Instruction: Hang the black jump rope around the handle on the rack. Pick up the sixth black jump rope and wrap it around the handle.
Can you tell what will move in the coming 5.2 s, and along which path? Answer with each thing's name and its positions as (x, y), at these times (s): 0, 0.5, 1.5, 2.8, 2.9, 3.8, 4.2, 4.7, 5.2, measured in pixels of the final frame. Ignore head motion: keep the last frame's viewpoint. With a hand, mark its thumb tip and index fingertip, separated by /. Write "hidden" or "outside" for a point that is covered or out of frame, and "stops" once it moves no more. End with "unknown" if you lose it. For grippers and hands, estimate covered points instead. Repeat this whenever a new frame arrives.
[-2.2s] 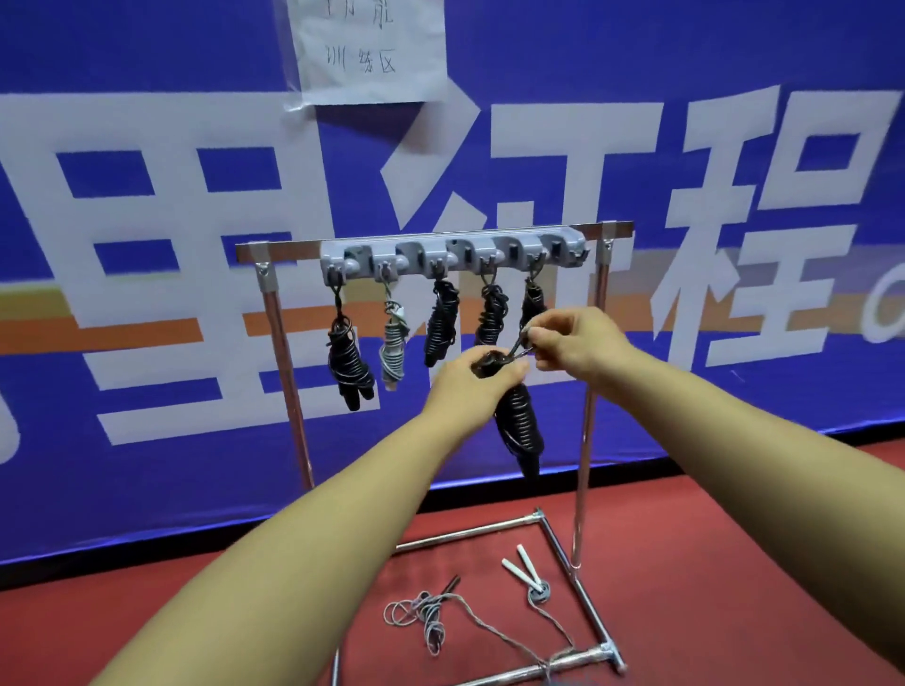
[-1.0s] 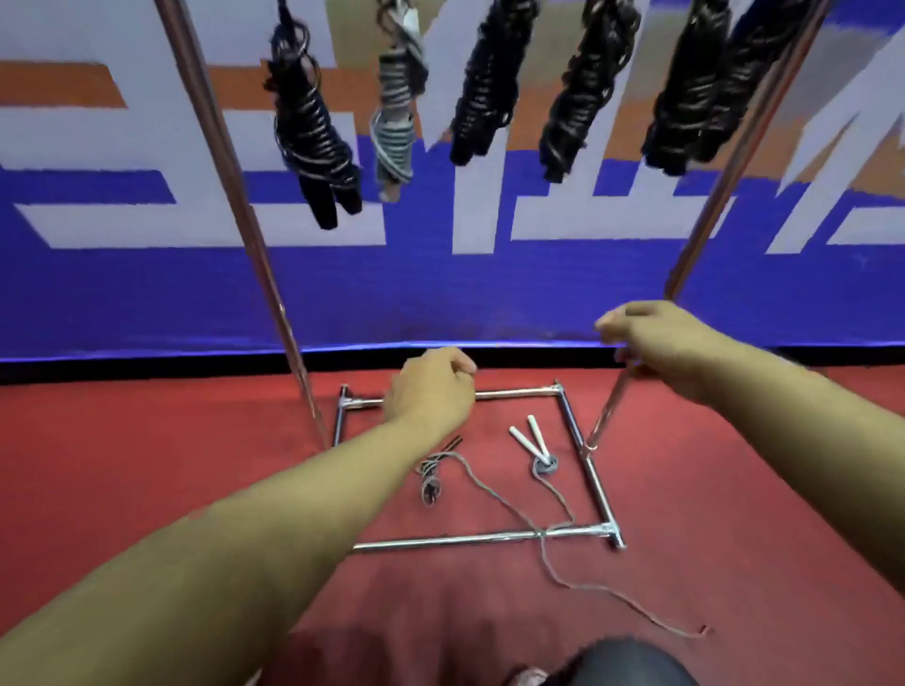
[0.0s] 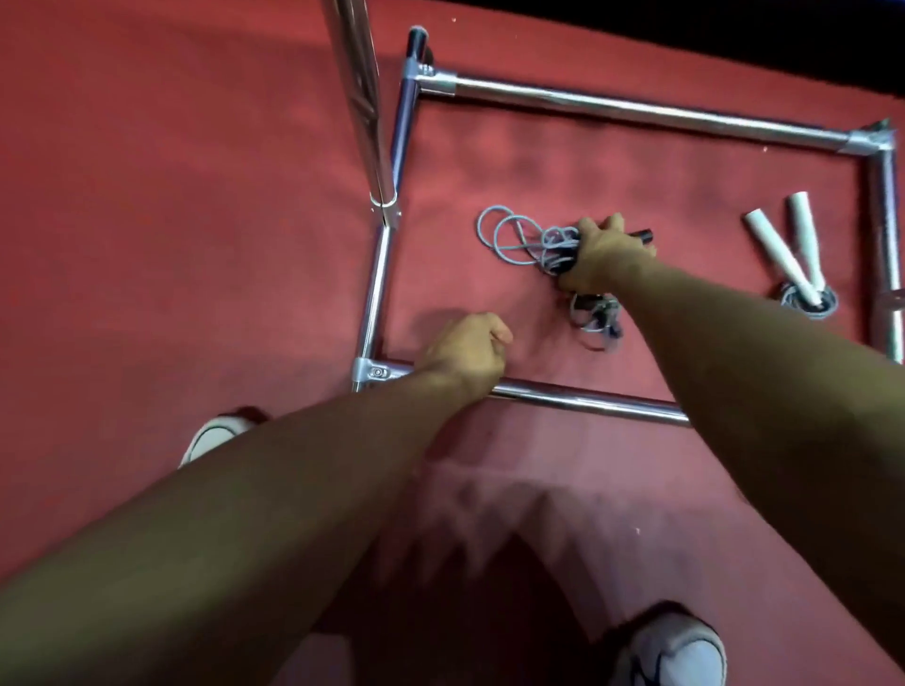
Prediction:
gray jump rope with black handles: (573, 266) (844, 249) hidden hidden hidden hidden hidden hidden hidden
left hand: (493, 348)/(511, 344) (521, 363)/(557, 316) unknown
right hand: (558, 276)/(577, 240) (811, 234)/(901, 190) unknown

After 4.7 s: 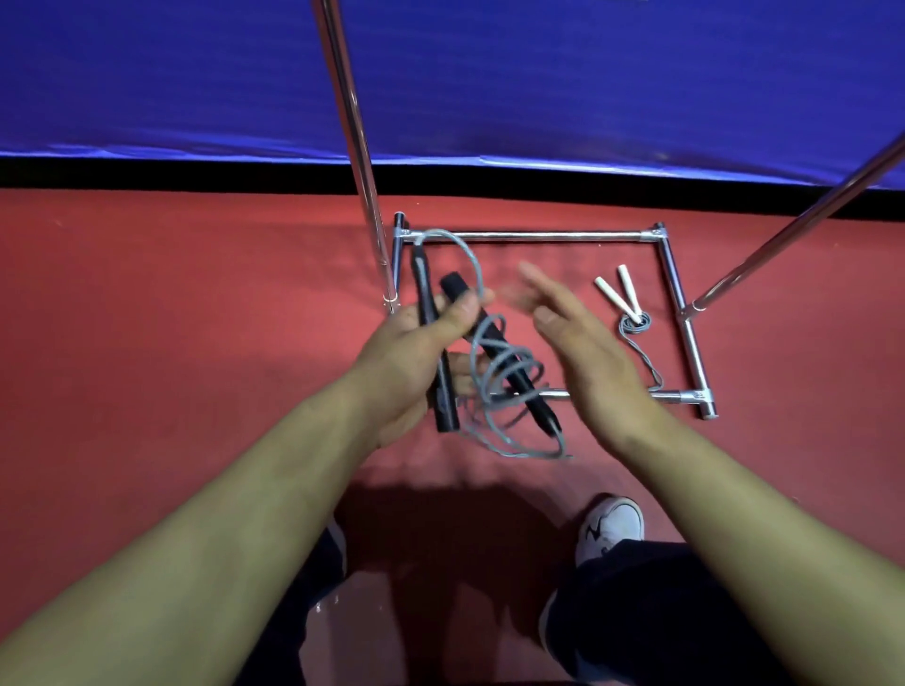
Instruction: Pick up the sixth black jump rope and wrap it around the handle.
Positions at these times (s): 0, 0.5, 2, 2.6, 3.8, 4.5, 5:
gray jump rope with black handles: (481, 361) (446, 327) (471, 387) (422, 369) (369, 438) hidden hidden
left hand: (476, 297)/(496, 299) (427, 276)/(427, 272) (496, 389)/(480, 378) (441, 358)/(456, 355) (476, 352)/(459, 442) unknown
right hand: (519, 315)/(508, 266) (482, 373)/(517, 342) (537, 347)/(516, 339) (590, 323)/(605, 269) (613, 259)/(575, 226) outside unknown

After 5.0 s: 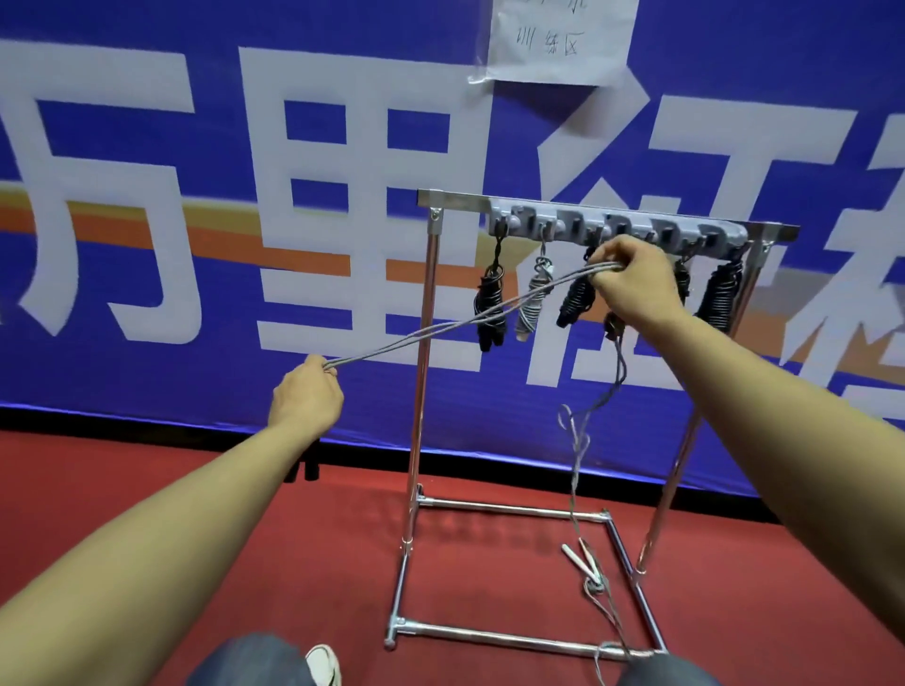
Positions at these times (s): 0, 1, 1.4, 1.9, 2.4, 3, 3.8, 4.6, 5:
gray jump rope with black handles: (438, 330) (469, 532) (451, 536) (451, 557) (474, 514) (489, 517) (468, 532) (459, 512) (454, 507)
left hand: (323, 368)/(324, 377) (447, 530)/(455, 529) (444, 532)/(447, 538) (446, 537)/(459, 543) (444, 503)/(457, 500) (469, 498)/(475, 512) (445, 484)/(456, 497) (433, 475)/(445, 485) (420, 475)/(435, 483)
right hand: (599, 280)/(588, 269) (499, 518)/(495, 509) (480, 519)/(479, 528) (475, 543)/(476, 556) (480, 506)/(476, 528) (497, 506)/(487, 511) (467, 556)/(459, 553) (448, 562)/(447, 550) (457, 574)/(444, 571)

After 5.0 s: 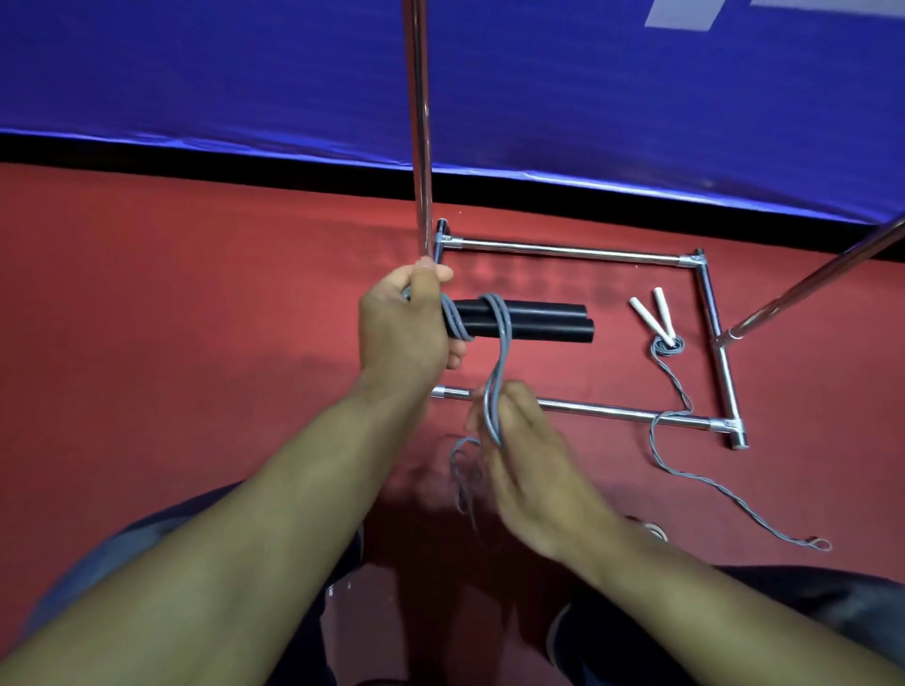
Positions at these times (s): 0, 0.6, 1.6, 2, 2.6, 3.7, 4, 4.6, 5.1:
gray jump rope with black handles: (492, 322) (493, 331) (473, 325) (473, 302) (470, 391) (483, 322) (488, 326) (504, 357) (492, 347)
left hand: (420, 259)/(452, 275) (423, 253)/(453, 274) (417, 242)/(444, 242) (392, 242)/(429, 251) (426, 302)/(449, 295) (390, 282)/(420, 263) (399, 290)/(427, 272) (429, 320)/(456, 310) (434, 283)/(475, 271)
right hand: (495, 436)/(472, 433) (485, 420)/(473, 420) (487, 414)/(500, 413) (499, 386)/(505, 416) (551, 351)/(554, 352) (518, 369)/(497, 380) (546, 340)/(531, 373) (501, 355)/(529, 428) (500, 415)/(472, 418)

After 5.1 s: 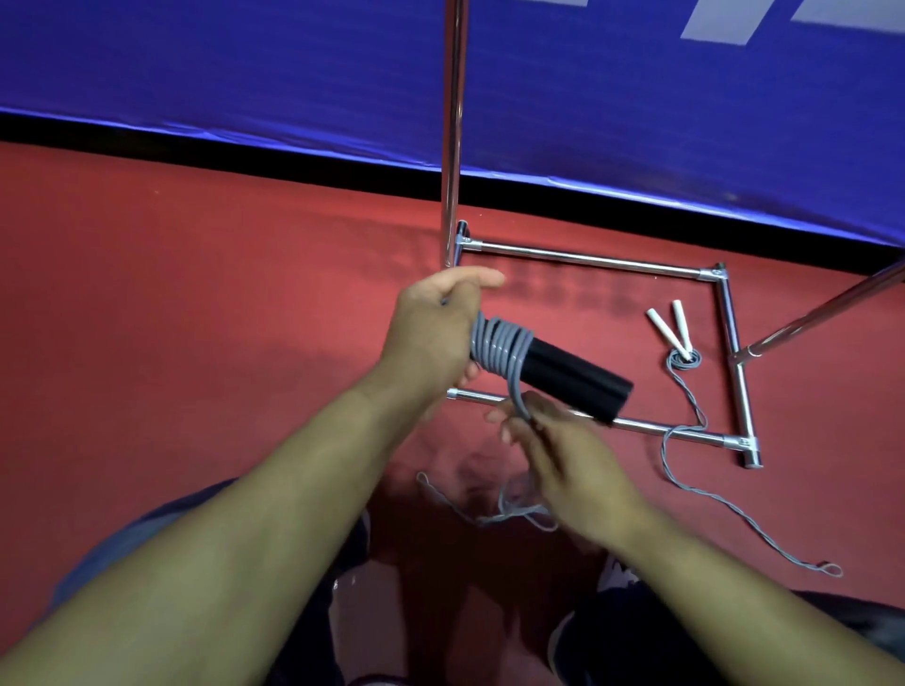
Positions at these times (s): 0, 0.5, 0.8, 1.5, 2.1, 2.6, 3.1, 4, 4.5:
gray jump rope with black handles: (518, 354) (511, 360) (514, 342) (516, 328) (507, 334) (500, 339) (492, 329) (495, 340) (485, 306)
left hand: (463, 287)/(505, 278) (453, 279)/(480, 278) (449, 273)/(480, 265) (435, 269)/(469, 264) (432, 284)/(462, 272) (428, 284)/(460, 276) (419, 286)/(452, 274) (419, 271)/(447, 263) (397, 257)/(421, 243)
right hand: (521, 422)/(493, 423) (554, 395)/(556, 399) (529, 422)/(532, 422) (515, 424)/(489, 413) (487, 429)/(462, 447) (522, 415)/(510, 436) (537, 408)/(528, 408) (533, 397)/(515, 376) (510, 398)/(490, 420)

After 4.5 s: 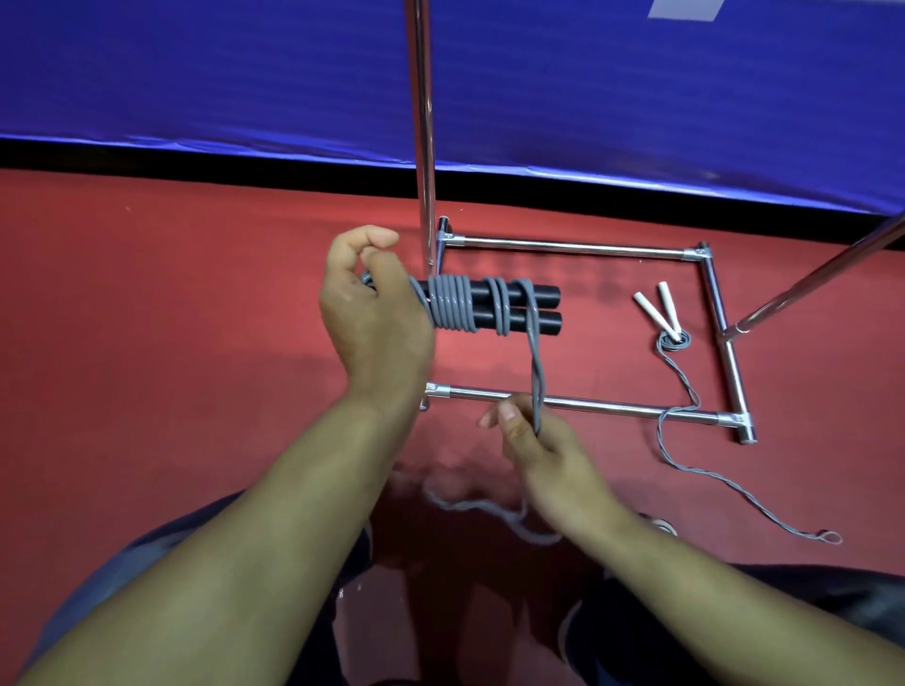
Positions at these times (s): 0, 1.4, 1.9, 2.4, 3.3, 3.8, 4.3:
gray jump rope with black handles: (467, 304) (507, 331) (497, 350) (498, 344) (483, 319) (467, 316) (483, 322)
left hand: (372, 260)/(395, 244) (416, 275)/(446, 280) (403, 283)/(433, 282) (403, 301)/(427, 295) (388, 279)/(406, 267) (375, 274)/(392, 263) (390, 282)/(407, 272)
right hand: (499, 396)/(481, 419) (637, 334)/(627, 319) (607, 354)/(585, 334) (560, 371)/(572, 353) (541, 380)/(512, 387) (586, 362)/(537, 392) (544, 362)/(524, 383)

